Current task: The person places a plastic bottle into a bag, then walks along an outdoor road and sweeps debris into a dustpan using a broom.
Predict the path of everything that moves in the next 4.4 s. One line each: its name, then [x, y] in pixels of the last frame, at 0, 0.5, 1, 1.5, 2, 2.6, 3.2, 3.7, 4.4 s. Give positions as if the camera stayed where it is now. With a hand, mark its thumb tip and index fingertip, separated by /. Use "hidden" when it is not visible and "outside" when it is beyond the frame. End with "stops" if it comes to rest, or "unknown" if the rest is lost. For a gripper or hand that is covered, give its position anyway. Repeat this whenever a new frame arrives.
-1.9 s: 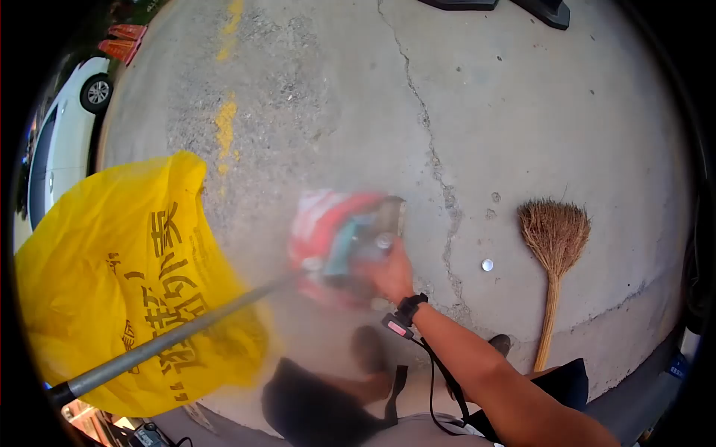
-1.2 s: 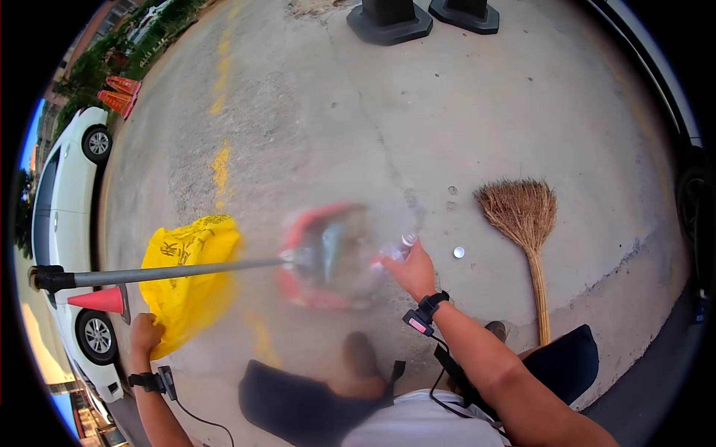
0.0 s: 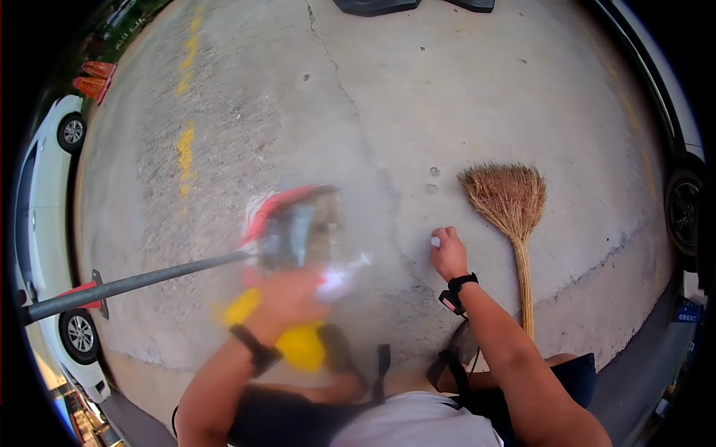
clear plastic bottle with red and white label: [335, 280] [336, 283] [332, 289] [330, 292] [332, 296] [342, 302] [349, 304] [345, 314] [321, 237]
white bottle cap: [435, 241] [377, 262] [370, 265] [368, 261] [366, 265] [372, 261] hidden hidden hidden
yellow plastic bag: [291, 337] [289, 338] [284, 342] [286, 345] [283, 345] [283, 347] [282, 343] [285, 348] [253, 343]
left hand: [329, 308]/[314, 278] [325, 306]/[313, 278] [320, 315]/[312, 283] [321, 321]/[316, 289] [322, 323]/[315, 295] [330, 329]/[335, 321] [339, 332]/[334, 314] [333, 340]/[328, 320] [204, 317]/[200, 318]
right hand: [434, 248]/[432, 236] [380, 270]/[373, 248] [377, 273]/[365, 254] [372, 269]/[362, 254] [364, 266]/[367, 266] [371, 240]/[368, 265] [370, 256]/[384, 267] [363, 274]/[386, 287] [343, 237]/[353, 250]

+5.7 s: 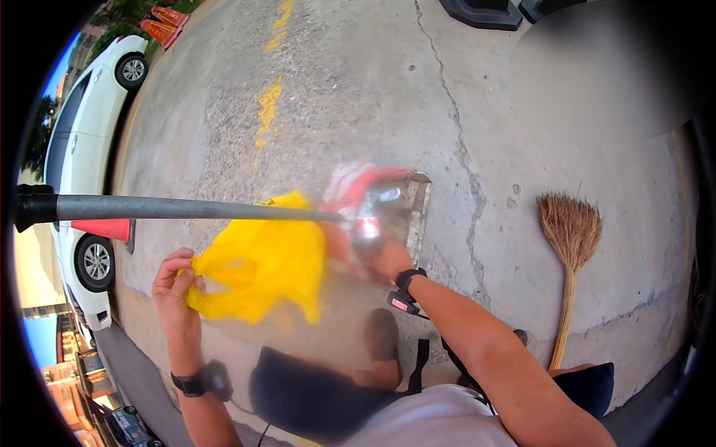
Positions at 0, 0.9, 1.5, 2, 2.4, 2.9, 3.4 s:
clear plastic bottle with red and white label: [367, 229] [357, 319] [312, 310] [269, 305] [242, 286] hidden hidden
white bottle cap: hidden hidden [348, 340] [301, 321] hidden hidden hidden
yellow plastic bag: [266, 263] [252, 263] [231, 273] [233, 283] [248, 289] [247, 294] [214, 291]
left hand: [189, 269]/[186, 262] [211, 285]/[202, 264] [187, 309]/[190, 325] [189, 325]/[193, 344] [172, 334]/[180, 354] [192, 328]/[197, 324] [159, 305]/[156, 287]
right hand: [364, 256]/[378, 236] [394, 338]/[378, 301] [327, 322]/[333, 313] [282, 297]/[281, 316] [308, 301]/[308, 275] [289, 286]/[284, 280] [318, 343]/[284, 327]

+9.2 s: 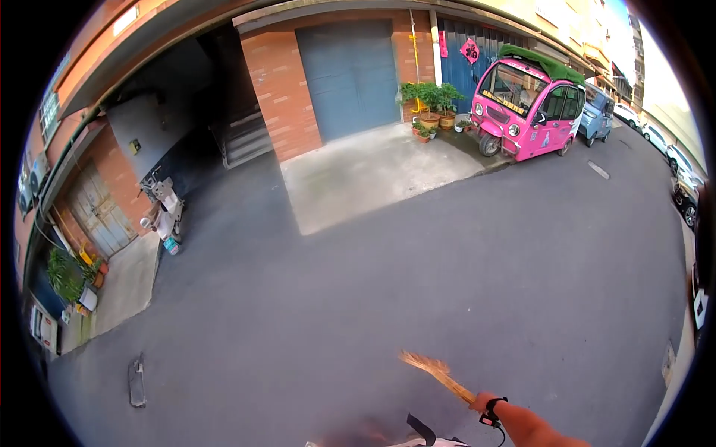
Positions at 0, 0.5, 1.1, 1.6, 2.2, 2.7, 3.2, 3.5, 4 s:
yellow plastic bag: hidden hidden [244, 264] [229, 221] [217, 190] [229, 162] stops
red long-handled dustpan: hidden hidden [248, 246] [231, 213] [226, 181] [236, 159] stops
straw broom: hidden hidden [345, 250] [286, 181] [278, 176] [260, 158] [262, 160] [252, 164] [257, 163]

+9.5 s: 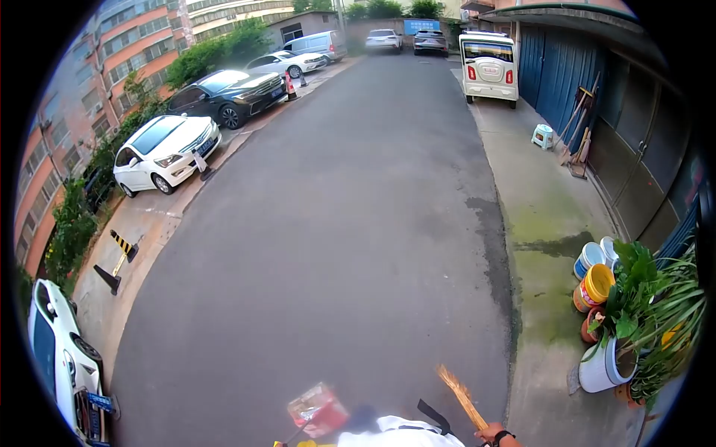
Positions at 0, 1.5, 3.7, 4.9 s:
yellow plastic bag: [309, 444] hidden [350, 74] hidden
red long-handled dustpan: [318, 410] hidden [351, 75] hidden
straw broom: [461, 397] hidden [384, 86] hidden

